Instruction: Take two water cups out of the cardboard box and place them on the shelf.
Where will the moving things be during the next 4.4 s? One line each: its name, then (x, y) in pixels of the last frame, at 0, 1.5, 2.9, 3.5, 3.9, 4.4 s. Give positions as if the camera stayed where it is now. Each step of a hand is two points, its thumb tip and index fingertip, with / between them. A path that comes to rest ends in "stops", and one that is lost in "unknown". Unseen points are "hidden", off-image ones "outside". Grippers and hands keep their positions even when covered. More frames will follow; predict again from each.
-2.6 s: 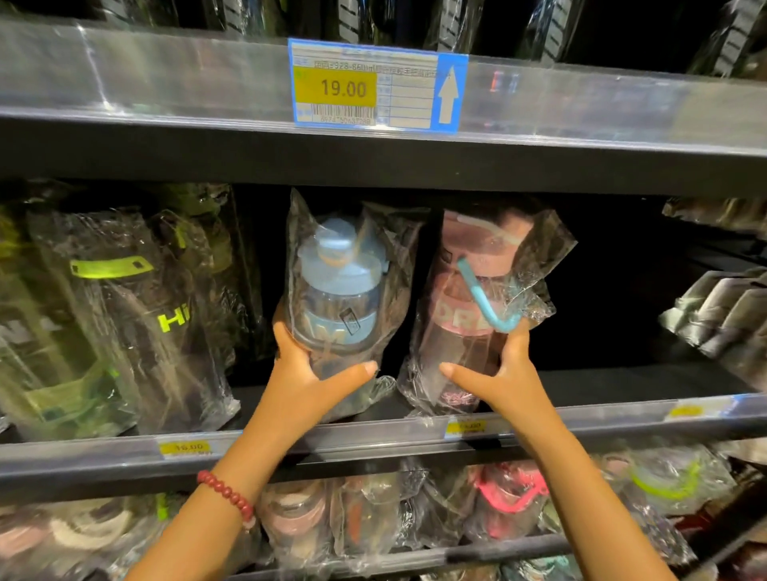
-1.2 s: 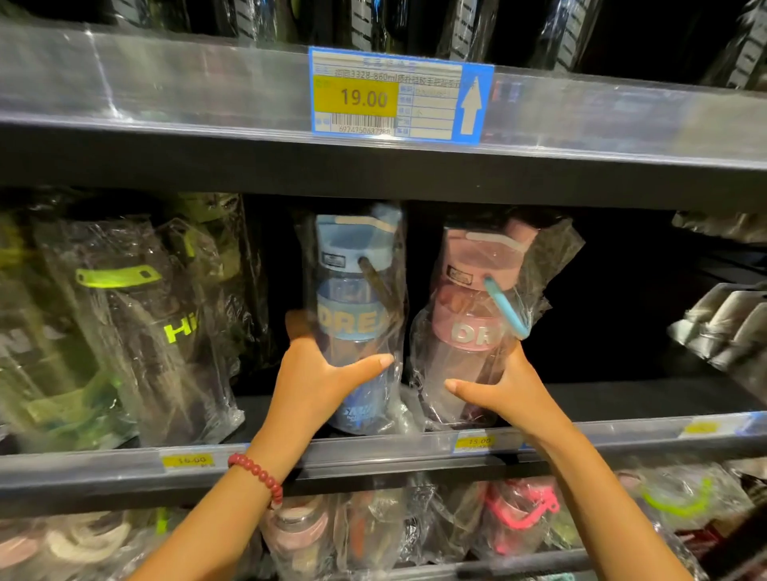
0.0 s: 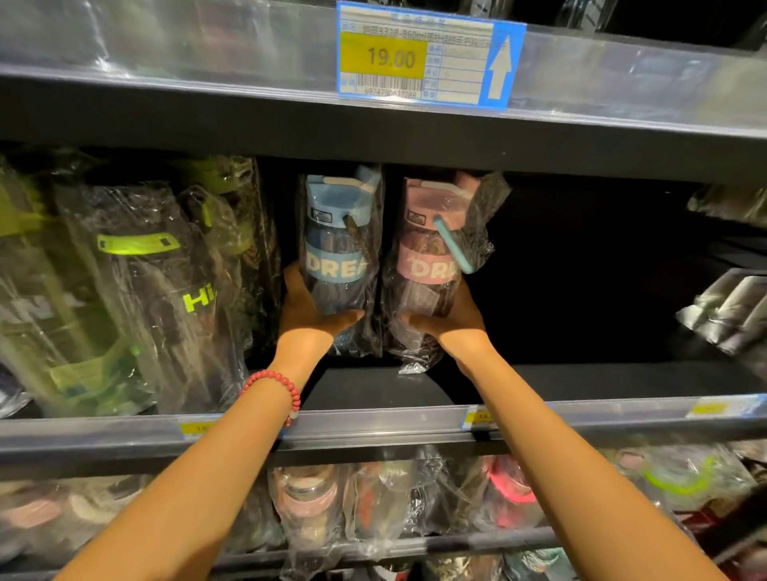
left hand: (362, 309)/(302, 257) outside unknown
right hand: (400, 313)/(436, 268) outside unknown

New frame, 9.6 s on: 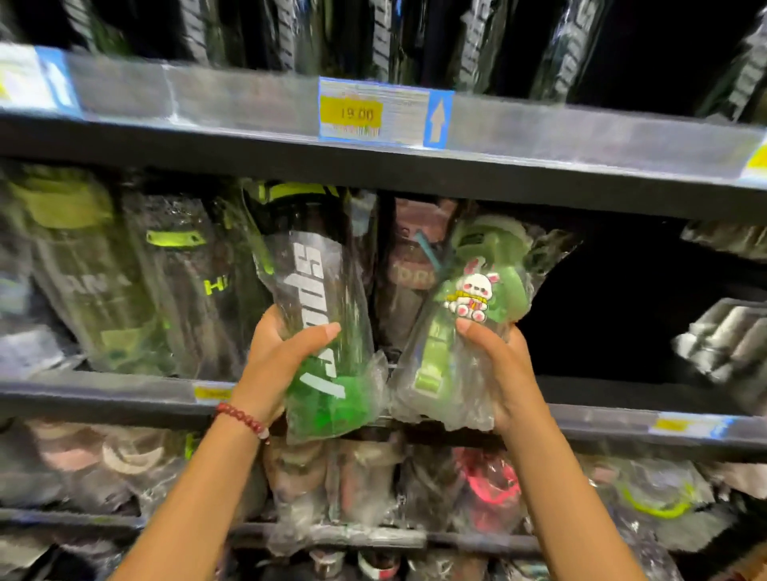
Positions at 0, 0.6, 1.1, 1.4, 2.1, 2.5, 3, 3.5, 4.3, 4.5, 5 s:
black and green sport bottle: (314, 309) (362, 301) (359, 292) (333, 288) (332, 296) (332, 294) (328, 292) (327, 288) (321, 285) stops
green rabbit bottle: (467, 321) (559, 297) (530, 302) (487, 302) (432, 310) (434, 315) (430, 315) (430, 311) (412, 299) stops
left hand: (339, 332)/(325, 295) (398, 319)/(373, 292) (401, 318)/(369, 288) (371, 311)/(333, 289) (353, 353)/(319, 308) (358, 367)/(316, 301) (347, 362)/(313, 312) (344, 361)/(311, 308) (379, 551)/(354, 467) outside outside
right hand: (450, 324)/(460, 302) (525, 307)/(543, 286) (482, 322)/(513, 289) (447, 327)/(477, 292) (406, 350)/(435, 306) (394, 364)/(438, 307) (412, 370)/(433, 345) (402, 367)/(434, 341) (460, 543)/(468, 465) outside outside

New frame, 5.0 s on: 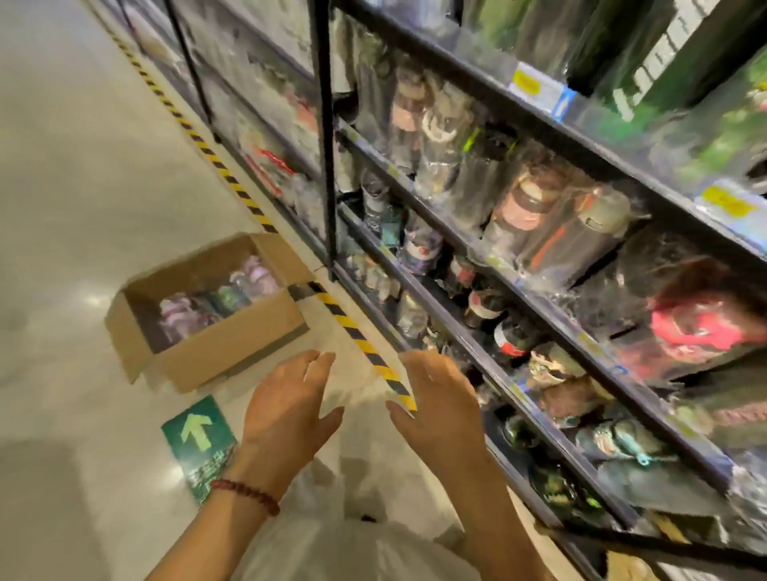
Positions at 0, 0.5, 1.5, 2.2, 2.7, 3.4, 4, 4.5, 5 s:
pink HI bottle: (180, 319) (180, 319) (180, 319) (179, 331) (170, 316) (93, 168) (72, 65) (137, 135) (293, 274)
black KEEP bottle: (210, 309) (210, 309) (210, 309) (217, 314) (209, 299) (152, 151) (161, 52) (201, 174) (342, 409)
left hand: (335, 430)/(327, 370) (144, 357)/(119, 317) (148, 265)/(131, 265) (196, 326)/(177, 338) (183, 309)/(166, 317) (116, 162)/(86, 170) (81, 62)/(73, 76) (123, 145)/(144, 128) (271, 324)/(297, 266)
right hand: (384, 410)/(402, 366) (186, 334)/(188, 290) (174, 243)/(176, 238) (201, 326)/(227, 308) (196, 308)/(215, 295) (135, 166)/(161, 152) (118, 52)/(197, 63) (139, 160)/(252, 185) (292, 392)/(374, 401)

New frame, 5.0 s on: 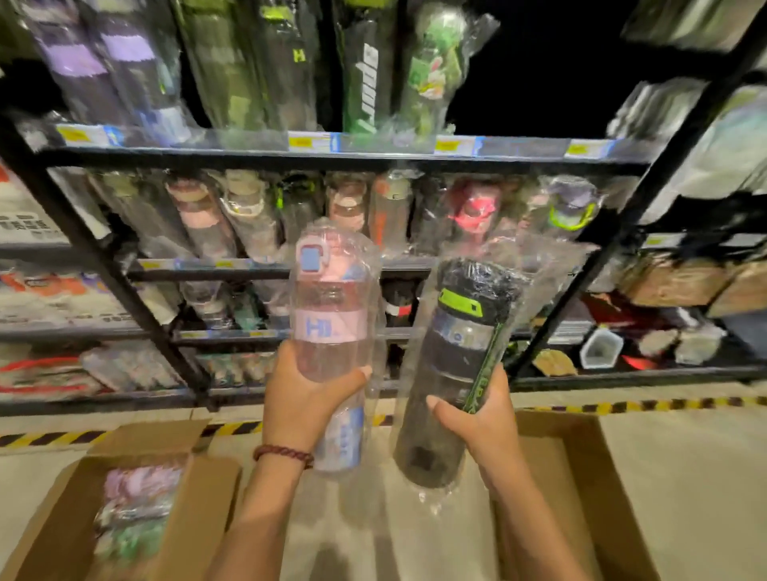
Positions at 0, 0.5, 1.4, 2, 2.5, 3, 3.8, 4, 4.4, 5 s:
pink HI bottle: (331, 347) (505, 302) (526, 101) (542, 62) (522, 70) (516, 71) (510, 68) (505, 64) (493, 66) (477, 67)
black KEEP bottle: (455, 369) (620, 329) (589, 93) (606, 58) (578, 67) (558, 73) (554, 74) (548, 72) (538, 70) (532, 69)
left hand: (372, 374)/(328, 340) (535, 331)/(485, 301) (544, 117)/(518, 117) (559, 59)/(538, 73) (531, 91)/(515, 84) (524, 96)/(504, 83) (512, 107)/(495, 105) (501, 109)/(484, 114) unknown
right hand: (420, 399)/(461, 350) (569, 362)/(605, 324) (567, 112)/(578, 105) (592, 59)/(596, 67) (550, 92)/(559, 87) (537, 102)/(546, 77) (523, 105)/(533, 128) unknown

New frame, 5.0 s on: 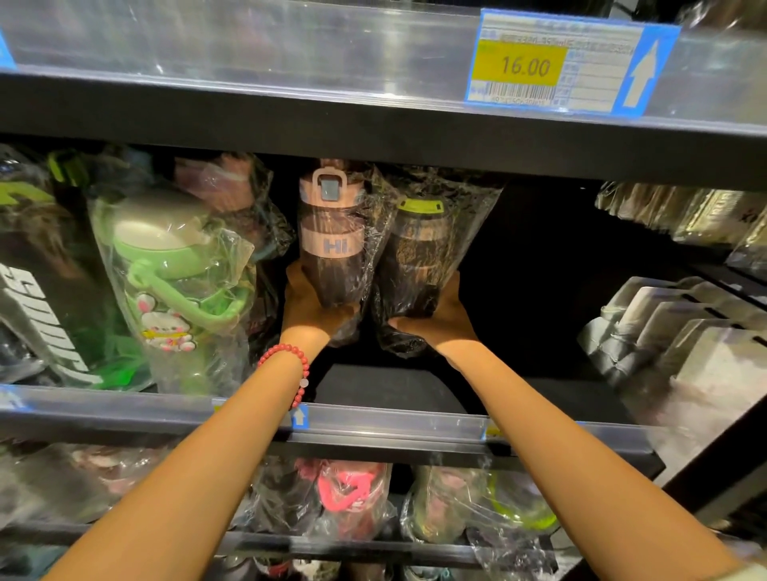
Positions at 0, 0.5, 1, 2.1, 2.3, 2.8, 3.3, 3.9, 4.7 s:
pink HI bottle: (332, 252) (335, 254) (295, 282) hidden hidden hidden hidden hidden hidden
black KEEP bottle: (415, 266) (417, 270) (384, 299) hidden hidden hidden hidden hidden hidden
left hand: (352, 305)/(302, 262) (358, 323)/(316, 285) outside/(113, 563) unknown
right hand: (389, 315)/(440, 261) (417, 311)/(453, 275) outside/(208, 547) unknown

